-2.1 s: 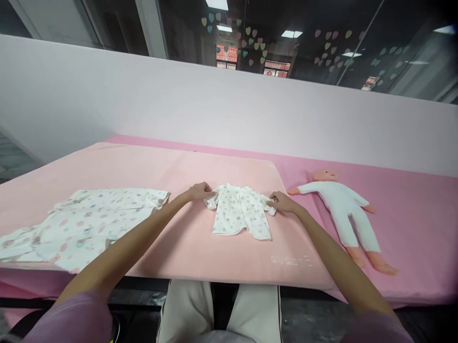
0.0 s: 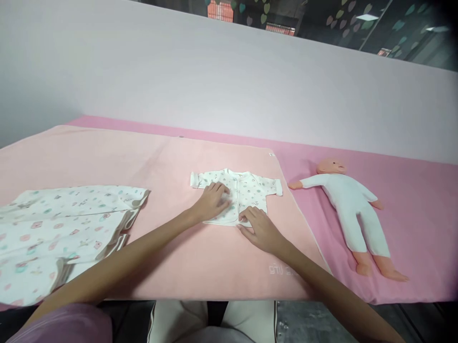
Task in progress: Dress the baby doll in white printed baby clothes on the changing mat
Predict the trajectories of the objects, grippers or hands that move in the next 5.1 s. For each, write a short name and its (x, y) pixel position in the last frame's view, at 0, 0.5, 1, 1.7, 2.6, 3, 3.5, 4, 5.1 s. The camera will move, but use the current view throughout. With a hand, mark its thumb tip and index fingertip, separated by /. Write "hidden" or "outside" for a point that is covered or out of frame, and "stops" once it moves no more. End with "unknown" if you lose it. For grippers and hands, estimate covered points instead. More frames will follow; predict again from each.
left hand: (230, 201)/(229, 196) (216, 208)/(218, 202) (212, 187)/(212, 181) (238, 183)/(233, 178) (224, 173)/(224, 172) (207, 172)/(208, 169) (232, 178)/(231, 175) (262, 170)/(258, 177) (210, 174)/(206, 172)
right hand: (241, 226)/(241, 223) (232, 221)/(239, 225) (228, 219)/(237, 223) (229, 219)/(234, 224) (222, 208)/(232, 213) (178, 218)/(175, 205) (229, 216)/(233, 216) (280, 208)/(286, 214) (264, 180)/(268, 179)

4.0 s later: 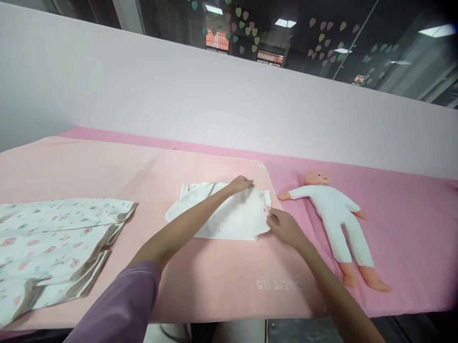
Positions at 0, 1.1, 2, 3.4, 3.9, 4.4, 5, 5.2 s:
small white printed baby shirt: (225, 212) (228, 212) (230, 215) (231, 197) (223, 198) stops
baby doll with white body: (333, 209) (333, 209) (333, 209) (333, 209) (333, 209) (334, 209) (251, 191) (235, 192)
left hand: (252, 182)/(248, 189) (201, 186)/(198, 184) (197, 187)/(187, 186) (221, 209)/(220, 193) (291, 207)/(286, 197) (304, 197)/(298, 193) (223, 176)/(219, 173) (208, 178)/(205, 174)
right hand: (268, 219)/(274, 225) (254, 191)/(258, 191) (253, 190)/(257, 191) (265, 206)/(264, 188) unknown

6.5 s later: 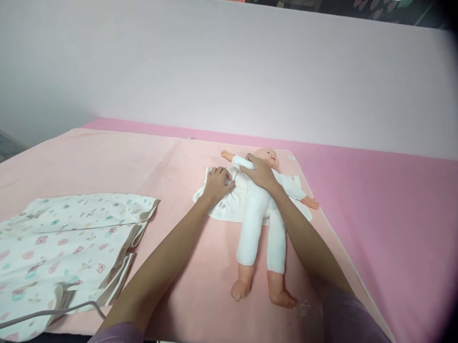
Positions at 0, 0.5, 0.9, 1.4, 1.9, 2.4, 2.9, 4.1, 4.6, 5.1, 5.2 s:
small white printed baby shirt: (238, 200) (237, 198) (248, 197) (241, 198) (233, 196) (228, 194) (233, 196) (225, 192) (270, 204) stops
baby doll with white body: (264, 198) (264, 200) (274, 201) (267, 201) (263, 197) (258, 193) (260, 194) (248, 191) stops
left hand: (234, 183)/(230, 180) (224, 172)/(222, 172) (223, 170)/(220, 170) (216, 167)/(212, 167) (206, 176)/(205, 178) (210, 182)/(210, 179) (213, 185)/(211, 181) (198, 181)/(193, 180) (279, 188)/(278, 176) (276, 173)/(276, 164) (276, 172)/(278, 164)
right hand: (241, 168)/(247, 168) (242, 170)/(251, 170) (240, 177)/(249, 172) (273, 181)/(270, 172) (283, 182)/(281, 172) (280, 182)/(277, 171) (280, 184)/(276, 173) (292, 174)/(284, 183) (298, 165)/(293, 171) (278, 191)/(282, 194) (278, 187)/(282, 187)

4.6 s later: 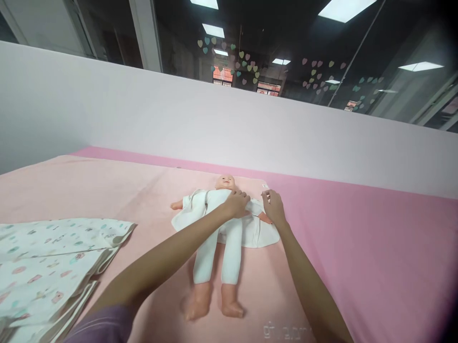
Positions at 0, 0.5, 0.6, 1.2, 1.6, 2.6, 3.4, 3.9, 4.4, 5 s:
small white printed baby shirt: (243, 227) (247, 227) (248, 227) (246, 221) (247, 220) (248, 220) (204, 214) (203, 214) (202, 217) (242, 212)
left hand: (251, 212)/(251, 201) (249, 198)/(250, 191) (248, 198)/(250, 191) (246, 199)/(246, 196) (248, 199)/(245, 195) (241, 197)/(246, 187) (183, 213)/(186, 198) (186, 208)/(190, 200) (187, 218)/(180, 218) (205, 209)/(205, 207)
right hand: (264, 192)/(262, 197) (251, 215)/(255, 218) (252, 212)/(256, 212) (263, 206)/(264, 208) (263, 201)/(264, 206) (256, 203)/(256, 207) unknown

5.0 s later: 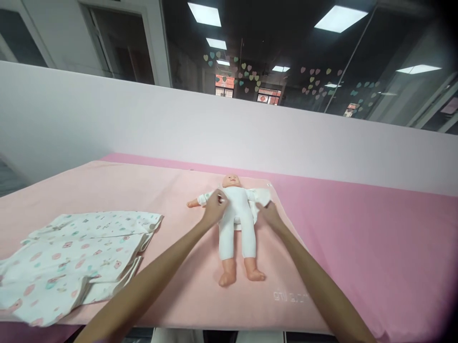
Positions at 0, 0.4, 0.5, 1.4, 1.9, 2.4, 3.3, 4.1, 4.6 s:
small white printed baby shirt: (250, 205) (235, 204) (235, 204) (234, 209) (232, 207) (233, 210) (237, 208) (235, 209) (235, 205)
left hand: (221, 201)/(221, 200) (220, 221)/(219, 214) (219, 222)/(219, 218) (231, 219)/(230, 210) (229, 217)/(232, 217) (208, 206)/(208, 196) (219, 201)/(226, 191) (218, 201)/(219, 196) (216, 228)/(213, 223)
right hand: (258, 207)/(255, 207) (253, 224)/(255, 220) (252, 225)/(254, 221) (231, 192)/(235, 195) (231, 187)/(234, 192) (232, 188)/(237, 192) (249, 191)/(249, 192) (246, 187)/(243, 190) (244, 229)/(248, 225)

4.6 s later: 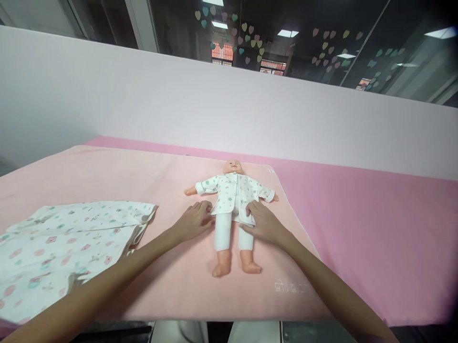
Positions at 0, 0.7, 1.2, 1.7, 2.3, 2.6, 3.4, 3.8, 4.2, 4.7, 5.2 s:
left hand: (214, 220)/(211, 213) (214, 216)/(209, 219) (221, 206)/(219, 205) (233, 197)/(229, 197) (234, 196)/(234, 197) (236, 196)/(234, 198) (235, 195)/(233, 198) (240, 197)/(233, 198) (236, 195)/(234, 198) (236, 191)/(232, 196) (236, 196)/(234, 196)
right hand: (244, 220)/(249, 216) (259, 222)/(261, 220) (243, 213)/(250, 211) (236, 190)/(236, 192) (236, 196)/(237, 193) (233, 196)/(239, 197) (234, 195)/(240, 195) (237, 196)/(240, 197) (235, 199)/(238, 195) (238, 195)/(239, 195) (236, 195)/(239, 197)

